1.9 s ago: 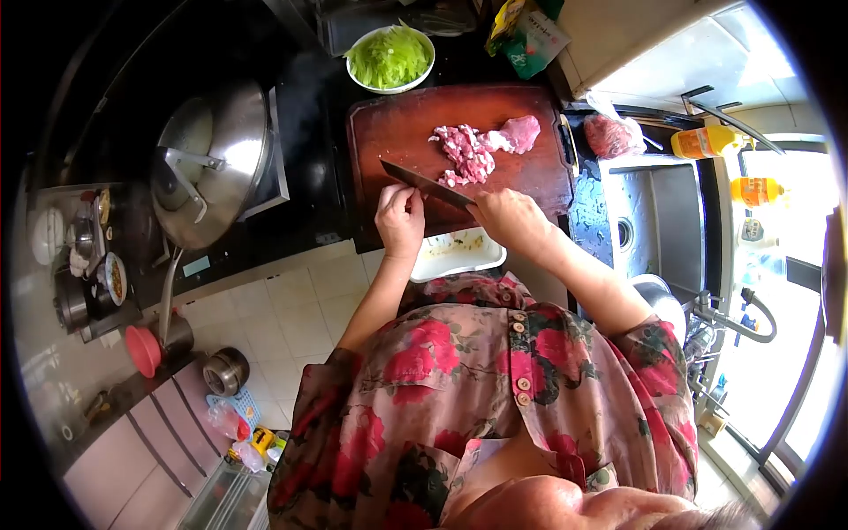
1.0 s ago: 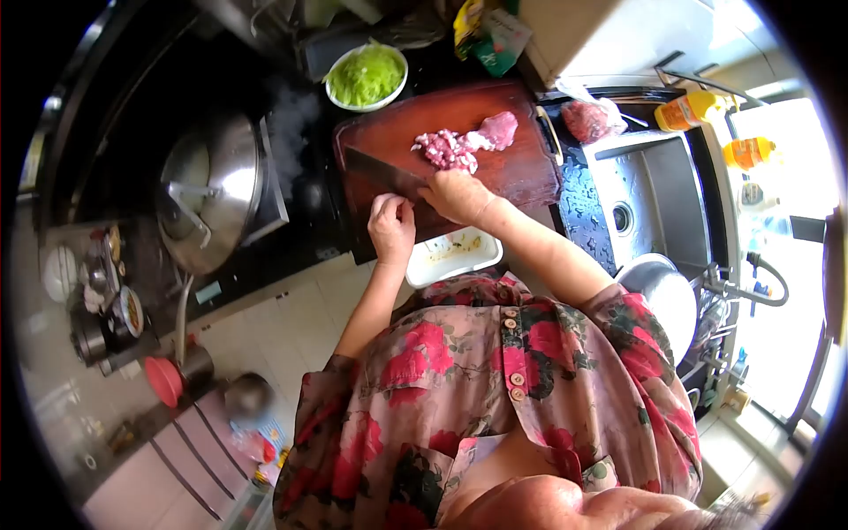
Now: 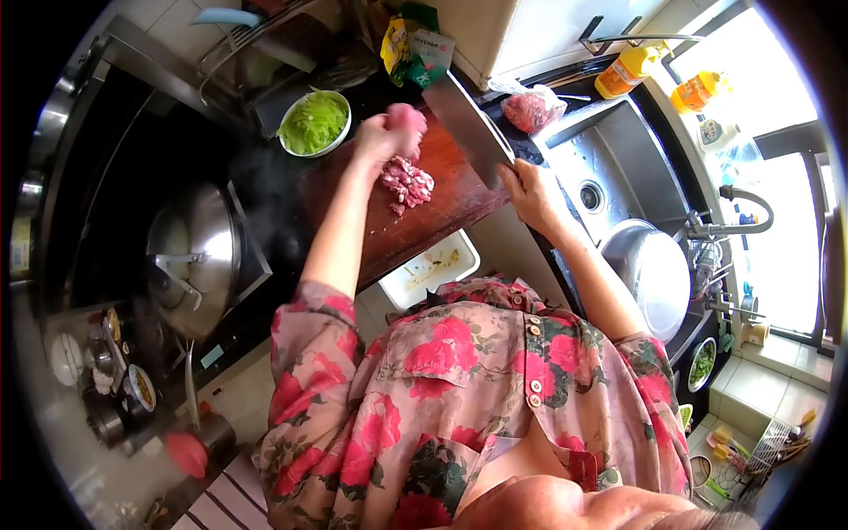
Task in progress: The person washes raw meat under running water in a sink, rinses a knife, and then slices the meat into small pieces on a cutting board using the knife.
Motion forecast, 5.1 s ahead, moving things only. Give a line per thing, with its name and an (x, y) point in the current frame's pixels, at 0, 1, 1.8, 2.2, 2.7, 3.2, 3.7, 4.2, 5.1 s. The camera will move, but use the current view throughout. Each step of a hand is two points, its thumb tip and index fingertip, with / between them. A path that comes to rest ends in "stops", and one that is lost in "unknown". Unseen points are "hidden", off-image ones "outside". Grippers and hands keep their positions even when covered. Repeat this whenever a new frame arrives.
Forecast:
steel cleaver: (469, 127) (408, 169) (386, 177) (360, 171) (361, 171) (345, 183) (377, 205) (399, 177) (388, 216)
chunk of raw lean meat: (405, 122) (361, 203) (363, 206) (365, 208) (367, 209) (365, 211) (363, 216) (365, 218) (367, 222)
pile of small meat slices: (408, 183) (409, 162) (399, 168) stops
left hand: (413, 129)/(412, 121) (368, 203)/(366, 200) (369, 201)/(365, 205) (369, 203)/(369, 205) (372, 207)/(370, 208) (370, 210)/(370, 210) (366, 211)/(363, 212) (363, 213)/(361, 211) (365, 216)/(363, 221)
right hand: (498, 174)/(506, 183) (444, 196)/(457, 199) (428, 208)/(433, 207) (406, 205)/(408, 198) (408, 198)/(412, 198) (400, 208)/(403, 205) (410, 220)/(422, 218) (434, 208)/(442, 207) (434, 230)/(440, 225)

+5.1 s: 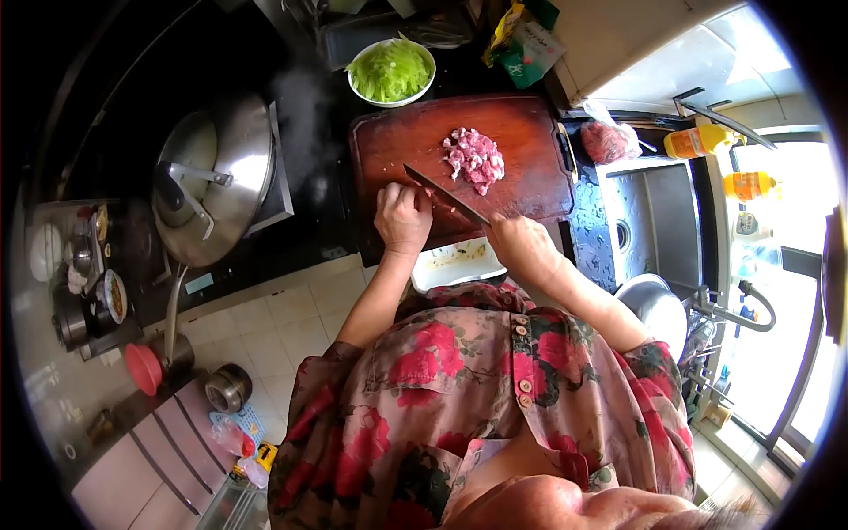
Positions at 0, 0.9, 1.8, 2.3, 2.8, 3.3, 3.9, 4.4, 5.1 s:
steel cleaver: (448, 197) (429, 160) (400, 167) (490, 163) (470, 179) (465, 161) (461, 170) (460, 155) (486, 154)
chunk of raw lean meat: (420, 195) (418, 193) (417, 201) (437, 184) (441, 174) (438, 174) (434, 174) (436, 178) (431, 185)
left hand: (422, 188)/(418, 192) (422, 192)/(419, 195) (421, 198)/(418, 198) (447, 183)/(439, 177) (448, 176)/(444, 171) (443, 172)/(439, 171) (441, 170)/(435, 168) (440, 172)/(435, 171) (439, 190)/(425, 170)
right hand: (492, 228)/(498, 224) (467, 198)/(475, 203) (446, 198)/(454, 199) (520, 189)/(525, 197) (510, 221)/(515, 221) (506, 203)/(507, 205) (499, 205)/(507, 210) (496, 197)/(500, 197) (514, 183)/(522, 191)

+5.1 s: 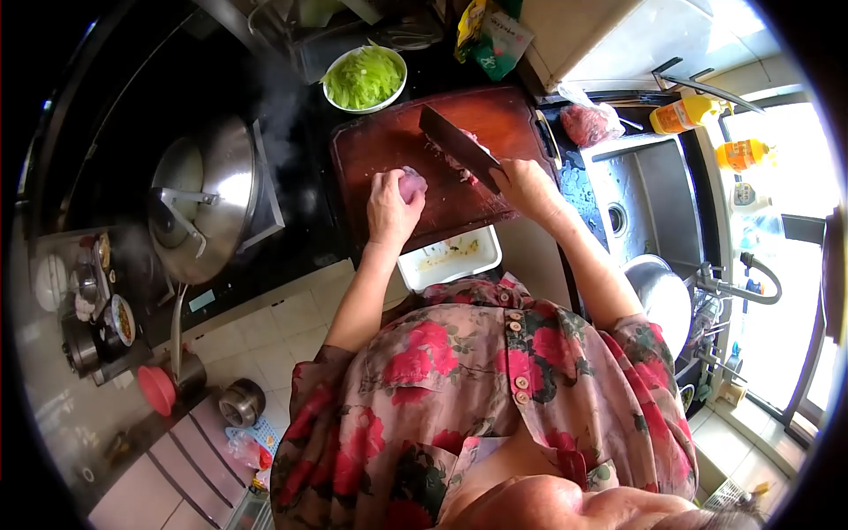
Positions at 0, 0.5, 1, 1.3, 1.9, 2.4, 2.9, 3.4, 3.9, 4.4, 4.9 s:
steel cleaver: (461, 148) (429, 178) (443, 144) (420, 184) (417, 174) (385, 177) (405, 178) (394, 190) (395, 184) (412, 172) (412, 225)
chunk of raw lean meat: (411, 185) (406, 190) (399, 191) (403, 192) (399, 194) (397, 196) (394, 197) (393, 194) (394, 202) (406, 199) (418, 195)
narrow strip of raw meat: hidden hidden hidden hidden hidden hidden (400, 169) (400, 169) (400, 169) (332, 169) (360, 153)
left hand: (419, 189)/(403, 171) (406, 182)/(401, 176) (389, 184)/(382, 179) (395, 184)/(392, 184) (385, 188)/(380, 186) (390, 189)/(387, 189) (376, 204)/(374, 201) (387, 197)/(385, 195) (397, 205)/(389, 195) (345, 169)/(344, 167) (420, 199)/(414, 184)
right hand: (491, 174)/(502, 182) (481, 206)/(484, 203) (475, 183)/(482, 183) (478, 202)/(482, 196) (462, 195)/(476, 195) (431, 192)/(445, 189) (456, 197)/(471, 195) (447, 204)/(451, 199) (440, 203)/(455, 201) (452, 199)/(461, 198) (469, 214)/(460, 199)

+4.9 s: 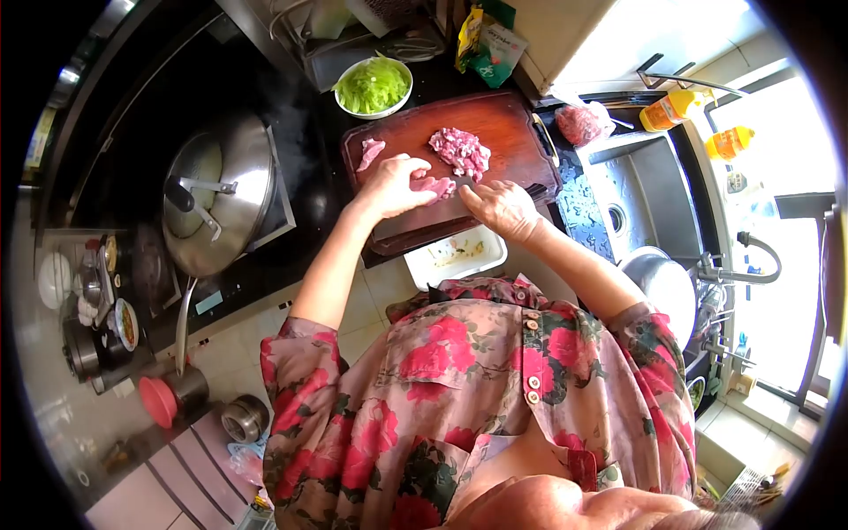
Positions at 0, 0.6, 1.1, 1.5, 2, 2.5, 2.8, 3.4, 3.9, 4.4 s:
steel cleaver: (421, 216) (459, 204) (476, 169) (481, 169) (482, 168) (466, 174) (455, 173) (437, 167) (433, 164) (431, 163)
chunk of raw lean meat: (427, 188) (394, 193) (392, 189) (389, 186) (386, 181) stops
left hand: (429, 192)/(423, 178) (395, 204)/(388, 194) (395, 179)/(382, 173) (410, 183)/(414, 169) (432, 177)/(422, 170) (444, 178)/(440, 174) (444, 184)/(446, 179) (442, 181)/(442, 181) stops
right hand: (475, 205)/(466, 190) (513, 201)/(513, 193) (518, 199)/(521, 195) (515, 200)/(519, 202) (516, 202)/(520, 205) (506, 205)/(511, 208) (493, 204)/(497, 206) (484, 201)/(486, 199) stops

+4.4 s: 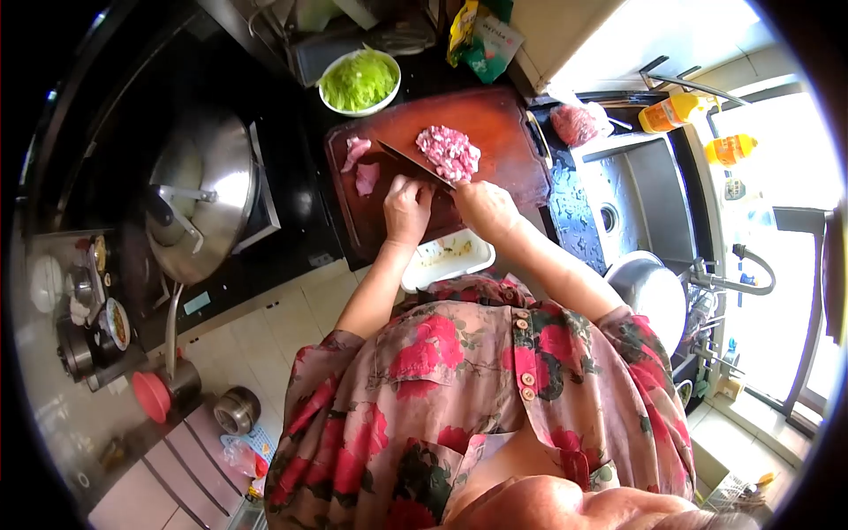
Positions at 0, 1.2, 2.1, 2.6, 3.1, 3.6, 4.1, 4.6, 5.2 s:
steel cleaver: (417, 166) (431, 162) (436, 179) (437, 179) (446, 183) (437, 188) (435, 189) (425, 189) (410, 172)
left hand: (430, 184)/(426, 186) (417, 186)/(416, 185) (421, 184)/(418, 182) (423, 180)/(420, 179) (420, 182)/(417, 182) (416, 188)/(413, 185) (415, 188)/(415, 190) (411, 190)/(410, 191) (411, 194)/(410, 196)
right hand: (469, 203)/(471, 204) (468, 195)/(480, 198) (477, 201)/(489, 203) (482, 206)/(489, 209) (484, 205)/(497, 210) (480, 210)/(493, 210) (475, 210)/(487, 214) (475, 216)/(476, 217) (455, 199)/(464, 205)

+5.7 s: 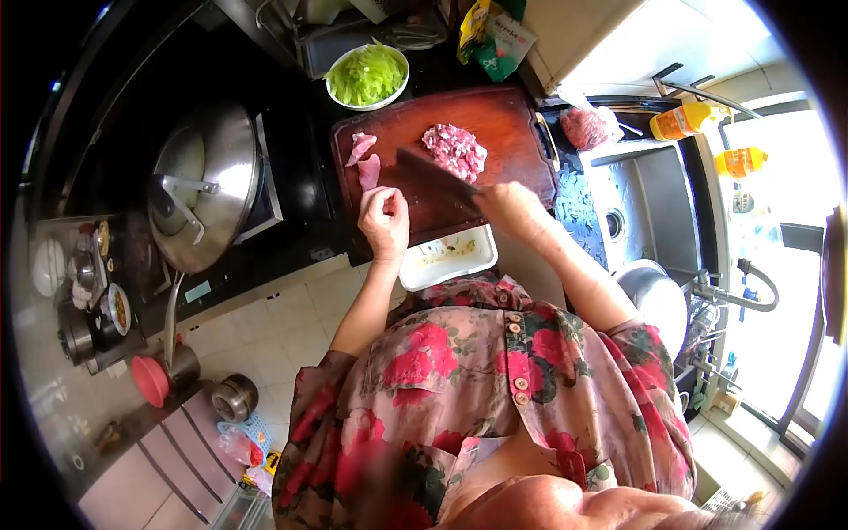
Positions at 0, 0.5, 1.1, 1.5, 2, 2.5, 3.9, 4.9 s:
steel cleaver: (439, 179) (476, 156) (504, 168) (503, 177) (501, 196) (521, 153) (451, 195) (437, 186)
chunk of raw lean meat: (368, 171) (368, 171) (368, 171) (368, 171) (368, 171) (368, 171) (422, 189) (416, 187)
pile of small meat slices: (454, 151) (463, 138) (478, 142) (470, 144) stops
left hand: (397, 193)/(395, 192) (399, 144)/(396, 136) (460, 150)/(465, 148) (475, 162)/(480, 151) (438, 137)/(447, 134) (444, 164)/(439, 139) (425, 186)/(424, 185) (417, 185)/(416, 186)
right hand: (479, 199)/(488, 201) (529, 177)/(531, 169) (552, 186)/(554, 179) (553, 195)/(555, 188) (553, 207)/(563, 200) (559, 190)/(571, 189) (495, 234)/(499, 233) (481, 225)/(487, 225)

